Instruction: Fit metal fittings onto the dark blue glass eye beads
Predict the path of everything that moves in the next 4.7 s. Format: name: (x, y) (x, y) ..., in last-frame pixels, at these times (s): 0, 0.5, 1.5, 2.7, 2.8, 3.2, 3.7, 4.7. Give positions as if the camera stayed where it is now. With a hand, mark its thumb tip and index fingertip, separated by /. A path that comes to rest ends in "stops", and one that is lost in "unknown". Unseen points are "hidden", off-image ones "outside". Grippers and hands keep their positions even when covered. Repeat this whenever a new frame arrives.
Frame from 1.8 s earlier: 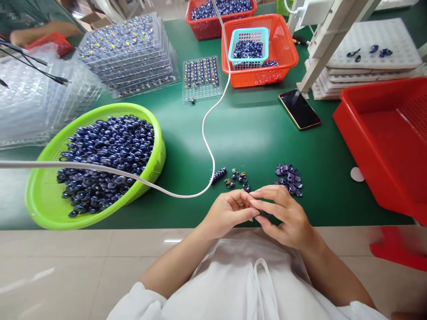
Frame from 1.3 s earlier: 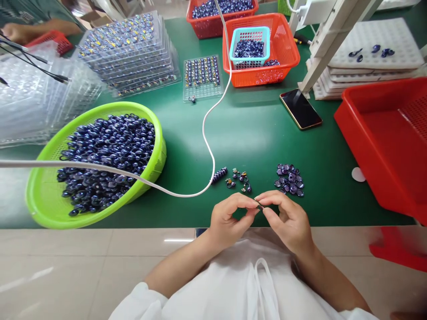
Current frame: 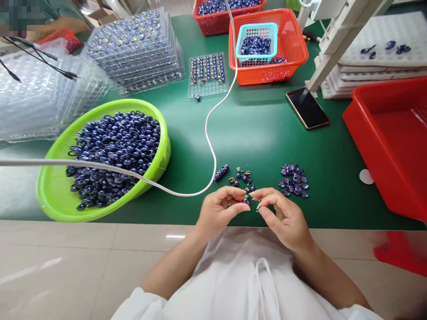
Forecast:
dark blue bead with wired metal fitting: (258, 208) (262, 213) (259, 206) (257, 200) (259, 198) (259, 199) (263, 209) (261, 208)
dark blue oval ring shell: (246, 202) (254, 196) hidden (256, 197) (258, 196) (259, 198) (261, 203) (261, 203)
left hand: (249, 207)/(243, 195) (258, 202)/(258, 194) (256, 208)/(269, 201) (258, 200)/(259, 197) (259, 199)/(260, 195) (257, 202)/(266, 197) (262, 205)/(265, 202) (262, 202)/(263, 196)
right hand: (262, 208)/(261, 211) (267, 213)/(265, 214) (261, 203)/(265, 207) (264, 207)/(260, 205) (266, 205)/(261, 202) (267, 204)/(263, 205) (268, 201)/(265, 203) (271, 212)/(264, 208)

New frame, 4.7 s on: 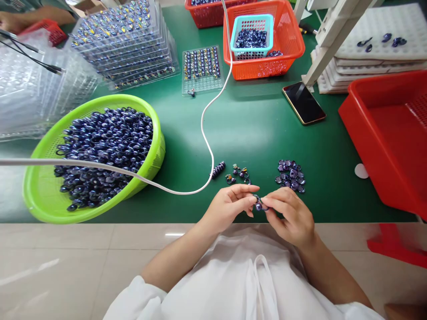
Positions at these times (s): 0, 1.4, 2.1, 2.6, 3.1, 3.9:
dark blue bead with wired metal fitting: (258, 204) (261, 205) (262, 198) (252, 192) (255, 197) (259, 207)
dark blue oval ring shell: (258, 199) (262, 201) (264, 194) (255, 187) (256, 192) (260, 202)
dark blue oval cap: hidden hidden (279, 181) (262, 195) (259, 193) (261, 202)
left hand: (259, 199)/(260, 192) (257, 204)/(264, 199) (259, 195)/(263, 192) (254, 189)/(254, 185) (255, 194)/(256, 188) (255, 202)/(262, 200)
right hand: (268, 208)/(261, 204) (266, 202)/(263, 200) (283, 184)/(279, 181) (268, 196)/(263, 194) (261, 197)/(259, 191) (260, 201)/(257, 195)

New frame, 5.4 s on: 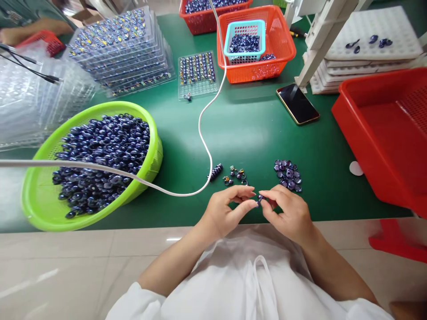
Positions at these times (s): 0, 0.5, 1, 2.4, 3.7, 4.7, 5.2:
dark blue bead with wired metal fitting: (259, 202) (257, 207) (259, 206) hidden (97, 163) stops
dark blue bead with wired metal fitting: hidden hidden hidden (239, 198) (259, 200) (255, 204) (252, 202)
dark blue oval ring shell: hidden hidden hidden hidden hidden (202, 184) (245, 189)
left hand: (257, 204)/(256, 194) (259, 201)/(256, 206) (264, 220)/(264, 196) (104, 157)/(78, 141) (258, 202)/(256, 201) (209, 182)/(210, 176) (248, 195)/(245, 187)
right hand: (263, 200)/(259, 196) (261, 204)/(259, 196) (260, 210)/(257, 207) (247, 185)/(243, 189) (260, 205)/(257, 200) (260, 203)/(260, 207) (255, 209)/(253, 210)

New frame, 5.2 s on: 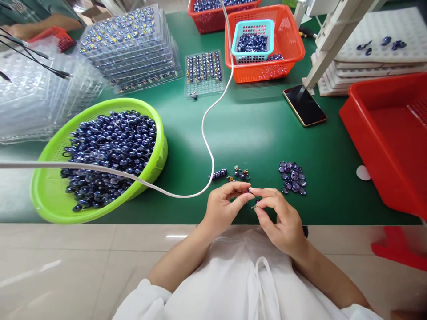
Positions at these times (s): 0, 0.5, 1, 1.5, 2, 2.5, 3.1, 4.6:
dark blue oval ring shell: (250, 189) (257, 197) (256, 199) (253, 198) (252, 196) (258, 195) (257, 201) (261, 202)
left hand: (253, 196)/(250, 187) (256, 202)/(262, 194) (255, 202)/(260, 196) (254, 198)/(254, 193) (252, 198)/(252, 196) (258, 199)/(261, 194) (259, 199)/(259, 199) (262, 205)/(264, 198)
right hand: (259, 211)/(258, 211) (263, 198)/(263, 202) (259, 198)/(261, 200) (262, 195)/(259, 195) (264, 207)/(261, 204) (264, 201)/(262, 203) (269, 205)/(259, 201) (270, 209)/(264, 206)

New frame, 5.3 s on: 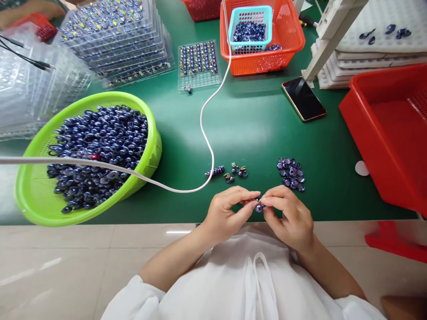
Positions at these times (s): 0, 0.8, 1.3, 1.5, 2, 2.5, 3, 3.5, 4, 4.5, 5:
dark blue bead with wired metal fitting: (259, 207) (259, 207) (259, 208) (260, 206) (253, 199) (260, 198) (256, 203) (264, 204) (260, 210) (258, 211) (259, 204)
dark blue oval ring shell: (258, 201) (259, 201) (261, 202) (261, 201) (256, 193) (263, 193) (258, 195) (261, 196) hidden hidden hidden
dark blue oval cap: hidden hidden hidden hidden (303, 188) (271, 201) (261, 196) (263, 197) (262, 204) (260, 206) (260, 197)
left hand: (257, 203)/(264, 196) (256, 204)/(263, 198) (255, 205)/(265, 199) (254, 205)/(265, 199) (252, 196)/(257, 189) (261, 196)/(262, 190) (256, 197)/(260, 192) (258, 203)/(267, 193) (257, 205)/(263, 199) (255, 205)/(262, 204) (254, 202)/(259, 193)
right hand: (267, 206)/(261, 204) (266, 205)/(260, 204) (262, 203)/(261, 202) (261, 201)/(260, 201) (305, 192)/(303, 188) (276, 205)/(273, 202) (264, 201)/(263, 195) (263, 199)/(261, 194) (262, 203)/(258, 198) (260, 204)/(256, 201) (262, 199)/(258, 195)

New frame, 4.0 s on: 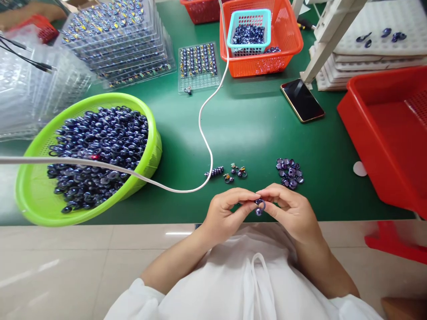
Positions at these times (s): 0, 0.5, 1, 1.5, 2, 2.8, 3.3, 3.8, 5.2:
dark blue bead with wired metal fitting: (259, 210) (257, 211) (258, 204) (259, 207) (264, 215) (259, 208) (216, 217) hidden hidden
dark blue bead with wired metal fitting: hidden hidden hidden hidden hidden hidden (237, 199) (237, 199) (264, 213)
left hand: (256, 205)/(262, 199) (254, 205)/(261, 204) (253, 202)/(258, 193) (258, 199)/(258, 199) (262, 202)/(256, 199) (266, 215)/(268, 203) (216, 218)/(217, 198) unknown
right hand: (261, 203)/(257, 198) (259, 204)/(255, 201) (261, 199)/(257, 195) (264, 202)/(261, 195) (266, 207)/(261, 202) (262, 210)/(254, 205) (235, 218)/(223, 199) (251, 201)/(243, 193) (272, 215)/(260, 198)

